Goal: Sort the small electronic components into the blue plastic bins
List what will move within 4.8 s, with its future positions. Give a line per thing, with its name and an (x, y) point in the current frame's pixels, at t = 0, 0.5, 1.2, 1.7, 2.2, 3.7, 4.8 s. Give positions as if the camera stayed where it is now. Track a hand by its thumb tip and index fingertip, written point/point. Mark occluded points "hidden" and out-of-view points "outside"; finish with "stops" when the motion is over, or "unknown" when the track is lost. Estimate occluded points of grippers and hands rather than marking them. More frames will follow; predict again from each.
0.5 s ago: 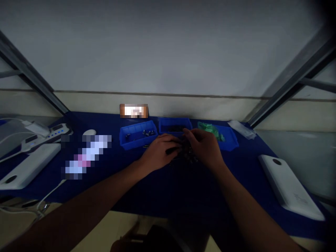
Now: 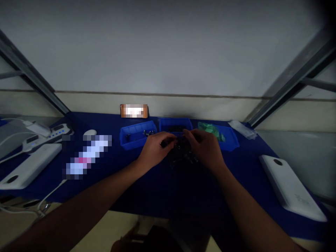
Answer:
left hand: (175, 141)/(178, 138) (174, 142)/(176, 133) (175, 137)/(178, 138) (178, 139)/(179, 138) (175, 143)/(176, 140) (176, 142)/(176, 136) (169, 136)/(175, 134)
right hand: (185, 131)/(185, 139) (176, 142)/(176, 134) (180, 137)/(178, 134) (181, 140)/(179, 137) (178, 140)/(178, 135) (181, 142)/(179, 137) (181, 139)/(178, 135)

